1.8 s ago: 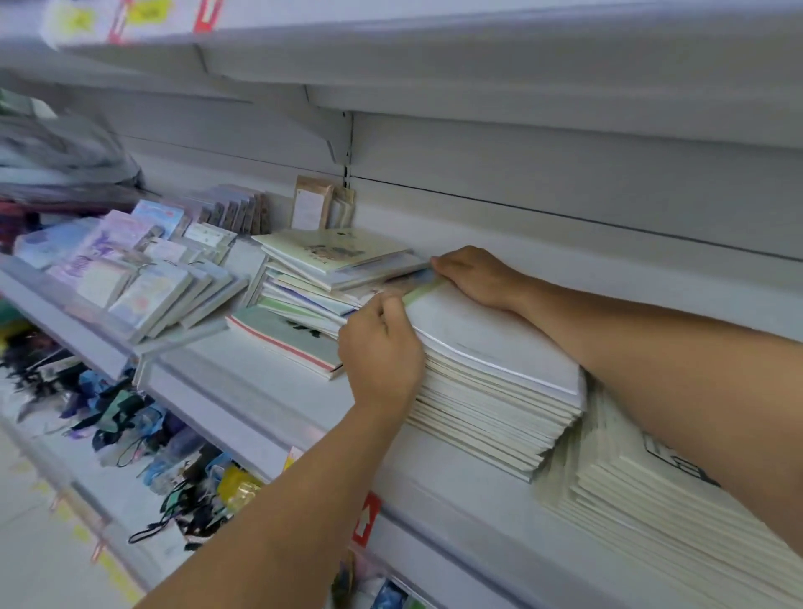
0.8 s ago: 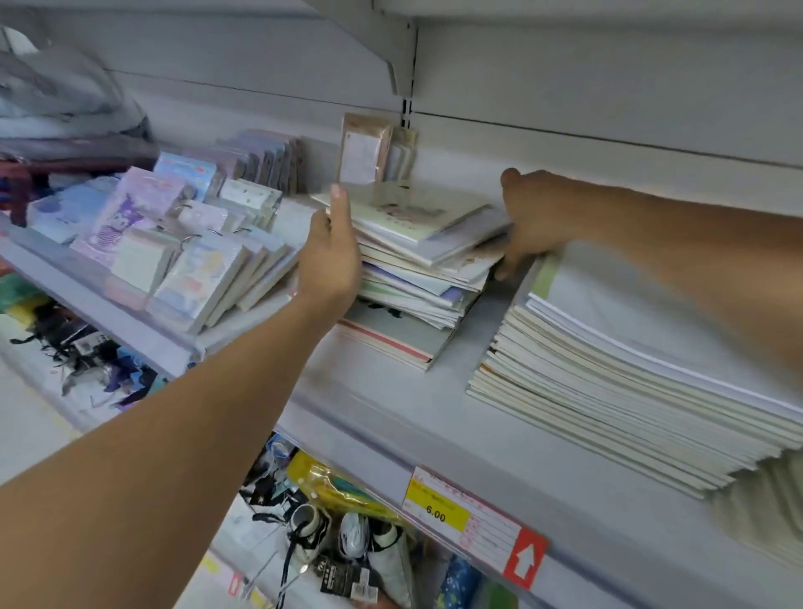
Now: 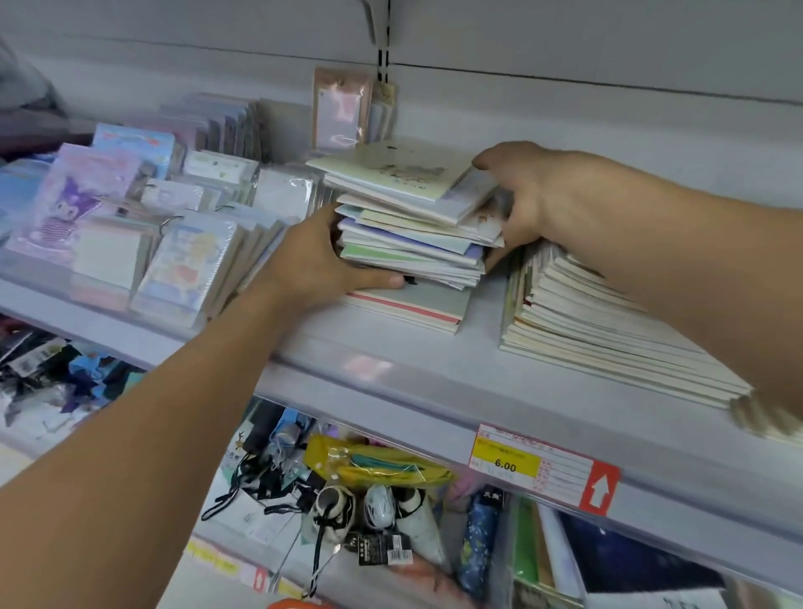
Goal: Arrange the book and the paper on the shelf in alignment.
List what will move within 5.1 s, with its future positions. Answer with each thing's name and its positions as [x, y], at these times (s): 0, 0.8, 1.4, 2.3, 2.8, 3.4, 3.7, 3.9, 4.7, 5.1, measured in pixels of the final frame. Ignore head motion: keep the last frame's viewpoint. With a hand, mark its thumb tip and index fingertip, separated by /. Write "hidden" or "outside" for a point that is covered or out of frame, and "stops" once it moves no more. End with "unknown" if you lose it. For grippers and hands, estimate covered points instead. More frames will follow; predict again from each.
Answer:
stack of small cream illustrated notebooks: [412, 207] [414, 206] [423, 205] [428, 210] [429, 206] [429, 199] [429, 201] [430, 205] [417, 205] [418, 202]
gray-green notebooks with red stripe: [414, 301] [387, 289] [394, 290] [401, 292] [401, 293] [390, 287] [434, 292] stops
left hand: [401, 278]/[378, 223] [366, 307]/[337, 260] [375, 314]/[355, 268] [354, 306]/[342, 258] [348, 289]/[342, 260] [358, 291]/[346, 252] [429, 256]/[374, 180] [432, 268]/[373, 179] [410, 273]/[375, 198] [423, 280]/[381, 204]
right hand: [457, 168]/[499, 169] [413, 309]/[474, 296] [423, 315]/[459, 326] [467, 314]/[473, 313] [473, 297]/[485, 312] [422, 290]/[460, 301] [480, 69]/[508, 134] [500, 101]/[511, 134] [486, 162]/[482, 185] [416, 169]/[449, 199]

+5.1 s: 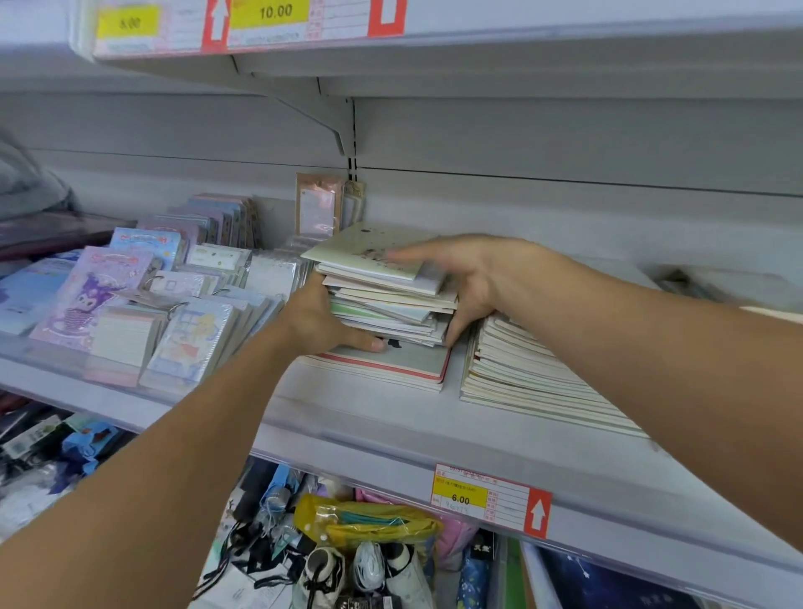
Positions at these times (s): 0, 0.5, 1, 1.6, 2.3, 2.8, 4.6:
left hand: [389, 343]/[353, 281] [380, 328]/[352, 305] [383, 315]/[338, 323] [382, 327]/[364, 305] [353, 235]/[348, 246] [361, 337]/[359, 320] [359, 208]/[356, 212]
right hand: [375, 258]/[407, 275] [430, 306]/[433, 298] [366, 328]/[414, 295] [356, 317]/[416, 281] [444, 238]/[441, 288] [421, 281]/[454, 230] [421, 200]/[420, 251]

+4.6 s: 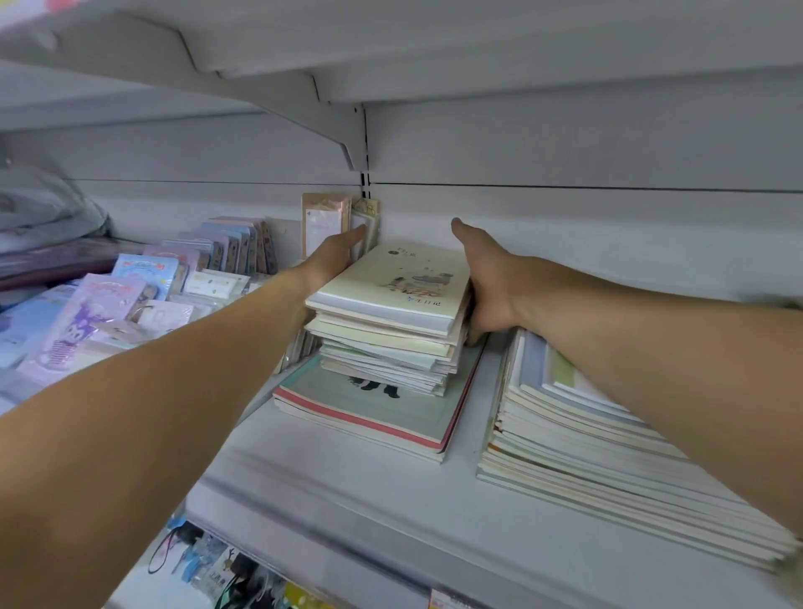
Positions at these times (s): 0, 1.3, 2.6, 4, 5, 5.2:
stack of small cream illustrated notebooks: [395, 311] [385, 314] [388, 314] [377, 310] [382, 310] [390, 307]
left hand: [366, 227]/[367, 233] [377, 321]/[363, 272] [361, 342]/[359, 331] [355, 374]/[340, 341] [295, 247]/[320, 273] [300, 269]/[312, 271]
right hand: [436, 216]/[441, 276] [396, 337]/[422, 275] [407, 372]/[442, 327] [406, 394]/[443, 308] [477, 248]/[443, 306] [464, 240]/[427, 297]

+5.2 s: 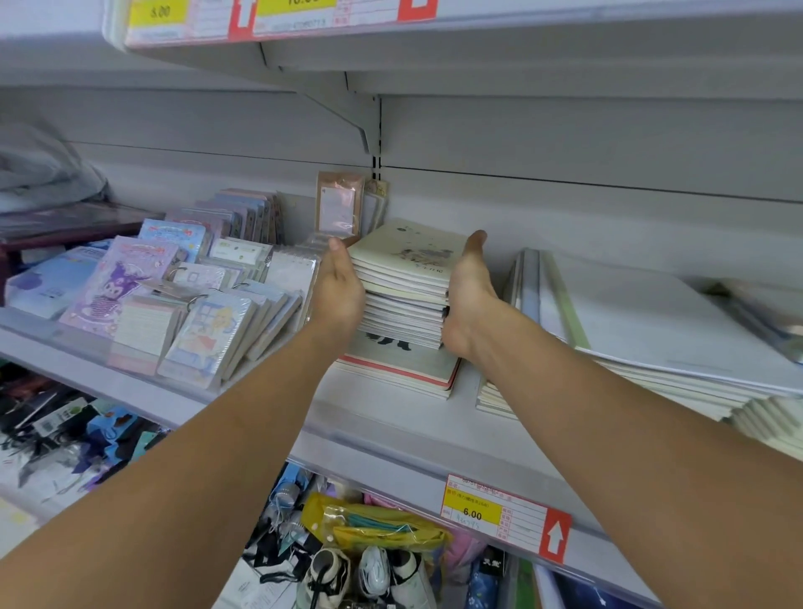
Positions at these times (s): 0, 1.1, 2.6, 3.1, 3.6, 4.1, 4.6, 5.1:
stack of small cream illustrated notebooks: [404, 276] [402, 272] [403, 279] [404, 280] [404, 281] [407, 280] [407, 297] [408, 292]
left hand: [331, 239]/[334, 243] [382, 284]/[371, 259] [327, 198]/[377, 252] unknown
right hand: [473, 221]/[432, 270] [408, 269]/[442, 253] [480, 289]/[518, 253] unknown

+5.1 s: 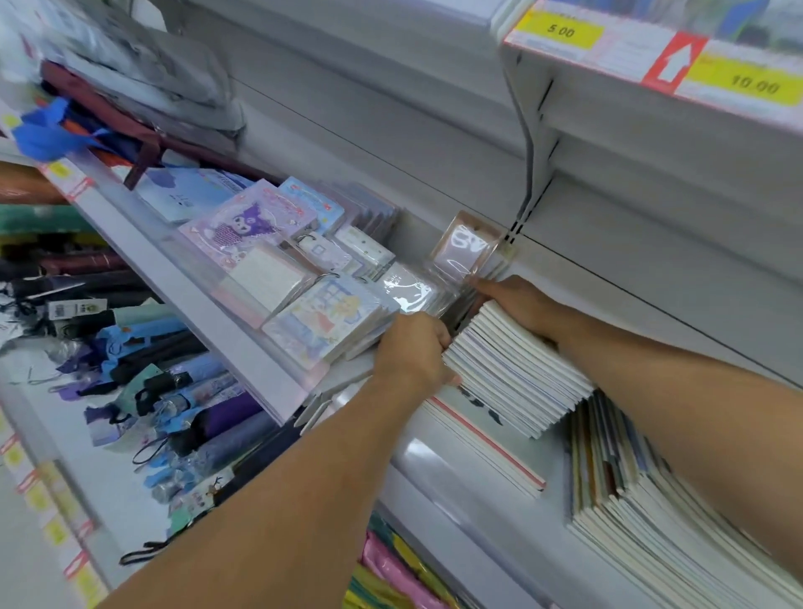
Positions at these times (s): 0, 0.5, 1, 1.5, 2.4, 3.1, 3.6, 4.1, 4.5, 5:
stack of small cream illustrated notebooks: [517, 364] [500, 356] [518, 352] [518, 347] [533, 344] [529, 352] [526, 351] [532, 353] stops
gray-green notebooks with red stripe: [489, 429] [489, 429] [489, 429] [489, 429] [489, 429] [489, 429] [492, 429] [481, 417] [472, 406] [472, 406]
stack of large white notebooks with green spine: [665, 527] [665, 527] [665, 527] [665, 527] [665, 527] [665, 527] [665, 527] [665, 527] [665, 527] [764, 535]
left hand: [461, 385]/[447, 353] [461, 383]/[451, 351] [463, 383]/[444, 347] [462, 381]/[441, 349] [525, 308]/[483, 295] [502, 370]/[526, 317] [468, 394]/[451, 366] [455, 427]/[445, 370] [801, 517]/[697, 408] outside/[719, 465]
right hand: [469, 277]/[469, 311] [502, 406]/[520, 309] [626, 349]/[545, 357] [618, 365]/[543, 358] [632, 344]/[577, 343] [538, 384]/[537, 341] [591, 368]/[552, 386] [513, 467]/[527, 451] outside outside

